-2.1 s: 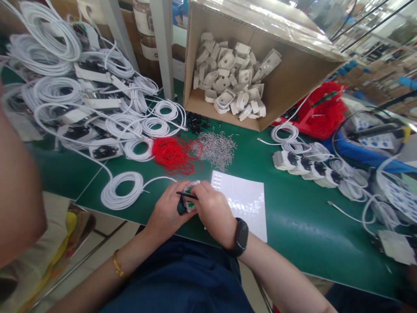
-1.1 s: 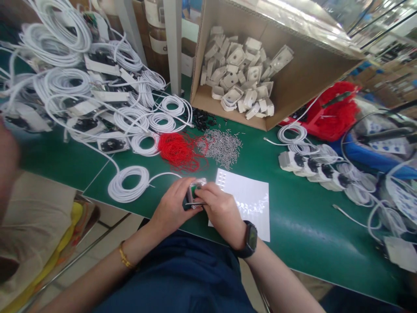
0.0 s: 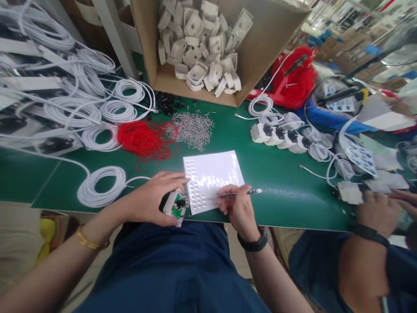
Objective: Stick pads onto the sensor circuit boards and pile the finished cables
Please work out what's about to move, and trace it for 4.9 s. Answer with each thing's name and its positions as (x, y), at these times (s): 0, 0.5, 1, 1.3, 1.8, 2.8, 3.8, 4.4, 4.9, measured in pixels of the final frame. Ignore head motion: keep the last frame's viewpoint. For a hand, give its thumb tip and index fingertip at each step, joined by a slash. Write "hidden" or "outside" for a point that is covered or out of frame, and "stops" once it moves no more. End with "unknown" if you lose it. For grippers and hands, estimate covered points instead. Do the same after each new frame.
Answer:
sensor housing with coiled white cable: (176, 205) (177, 203) (177, 203) (177, 189) (175, 180) (174, 181) (175, 181) (173, 181) (177, 183)
black tweezers: (240, 193) (235, 195) (234, 195) (235, 196) (218, 182) (212, 180) (212, 178) (212, 177) (230, 192)
left hand: (175, 221)/(188, 193) (177, 216)/(192, 182) (176, 216)/(191, 183) (179, 205)/(176, 174) (181, 197)/(169, 168) (182, 198)/(169, 170) (181, 197)/(169, 168) (180, 197)/(166, 167) (178, 193)/(181, 183)
right hand: (241, 183)/(220, 195) (216, 192)/(216, 196) (216, 193)/(216, 197) (217, 194)/(220, 196) (211, 181)/(212, 183) (194, 179)/(198, 180) (195, 176)/(198, 179) (194, 177)/(196, 179) (214, 172)/(205, 166)

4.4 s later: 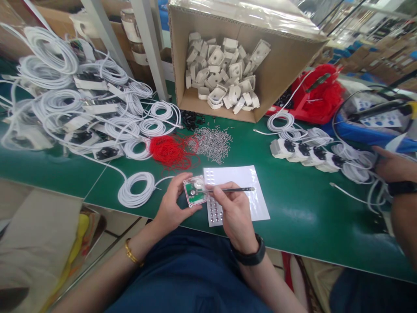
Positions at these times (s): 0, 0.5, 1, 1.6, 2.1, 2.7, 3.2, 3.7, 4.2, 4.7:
sensor housing with coiled white cable: (195, 190) (197, 193) (202, 195) (200, 195) (200, 191) (205, 195) (196, 190) (198, 184) stops
black tweezers: (232, 190) (251, 205) (252, 196) (253, 190) (241, 195) hidden hidden (219, 181) (200, 197) (223, 155)
white plastic cover: hidden hidden (251, 100) (259, 211) (241, 203) (216, 192) (205, 188) (200, 182) hidden hidden
left hand: (200, 206)/(189, 177) (198, 202)/(202, 193) (199, 201)/(198, 180) (204, 202)/(198, 181) (203, 202)/(193, 178) (212, 207)/(207, 186) (201, 202)/(197, 177) (194, 170)/(199, 169) (192, 146)/(194, 148) (209, 147)/(209, 146)
right hand: (215, 188)/(217, 190) (236, 185)/(228, 179) (246, 92)/(244, 101) (250, 196)/(264, 203) (235, 202)/(242, 186) (216, 188)/(208, 181) (202, 194)/(202, 179) (199, 192)/(200, 181) (212, 198)/(205, 190) (223, 163)/(223, 163)

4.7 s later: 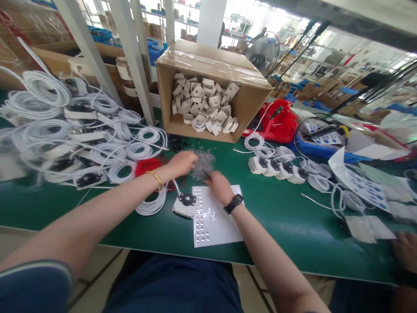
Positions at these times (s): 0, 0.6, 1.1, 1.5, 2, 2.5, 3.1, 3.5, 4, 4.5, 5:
black tweezers: (207, 175) (211, 186) (197, 199) (205, 193) (187, 178) (185, 175) (192, 174) (201, 192) (190, 191) (190, 200) (209, 175)
left hand: (194, 168)/(194, 167) (166, 158)/(174, 159) (164, 195)/(166, 192) (163, 196)/(162, 196) (156, 200)/(159, 191) (157, 199)/(156, 200) (165, 204)/(169, 199) (165, 205)/(170, 202) (152, 221)/(152, 210) (152, 215)/(152, 211) (152, 222)/(150, 219)
right hand: (207, 183)/(207, 183) (204, 195)/(201, 196) (198, 203)/(193, 205) (201, 196)/(200, 197) (187, 186)/(187, 186) (189, 180)/(188, 181) (189, 181)/(186, 180) (188, 197)/(187, 195) (184, 196)/(181, 197) (188, 199)/(180, 197) (211, 180)/(210, 181)

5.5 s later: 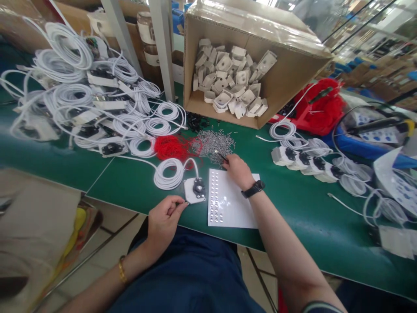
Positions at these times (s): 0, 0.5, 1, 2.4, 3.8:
sensor housing with coiled white cable: (195, 190) (195, 190) (195, 188) (188, 188) (279, 170)
black tweezers: (222, 157) (217, 195) (217, 197) (195, 184) (263, 169)
left hand: (184, 204)/(183, 205) (188, 207)/(188, 207) (191, 205)/(181, 206) (159, 178)/(149, 182) (268, 108)/(257, 96)
right hand: (226, 164)/(225, 165) (209, 200)/(208, 197) (210, 199)/(208, 201) (180, 199)/(203, 167) (256, 173)/(271, 155)

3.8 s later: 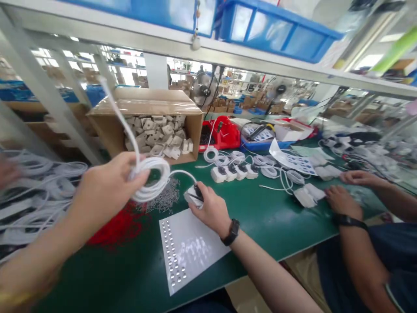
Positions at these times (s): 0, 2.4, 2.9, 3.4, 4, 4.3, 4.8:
sensor housing with coiled white cable: (194, 196) (215, 172) stops
sensor housing with coiled white cable: hidden outside hidden outside (148, 264) (148, 269) (153, 261)
black tweezers: (195, 197) hidden hidden hidden (167, 241) (156, 248) (137, 196)

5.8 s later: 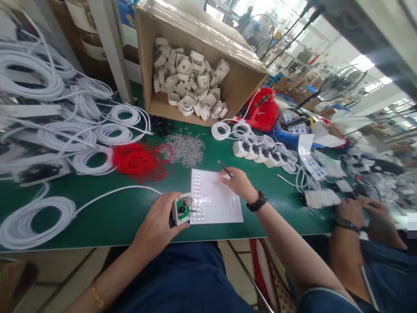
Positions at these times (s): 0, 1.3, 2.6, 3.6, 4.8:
sensor housing with coiled white cable: (184, 209) (177, 203) (178, 205) (170, 204) (178, 198)
black tweezers: (225, 170) (187, 194) (169, 180) (188, 196) (160, 127)
thin red gasket ring: (210, 184) (174, 192) (173, 192) hidden hidden
left hand: (183, 221)/(181, 195) (184, 214)/(180, 186) (181, 224)/(167, 190) (163, 195)/(167, 188) (171, 210)/(171, 182)
right hand: (221, 178)/(222, 178) (185, 197)/(181, 198) (172, 190)/(178, 191) (181, 201)/(176, 203) (165, 136)/(163, 135)

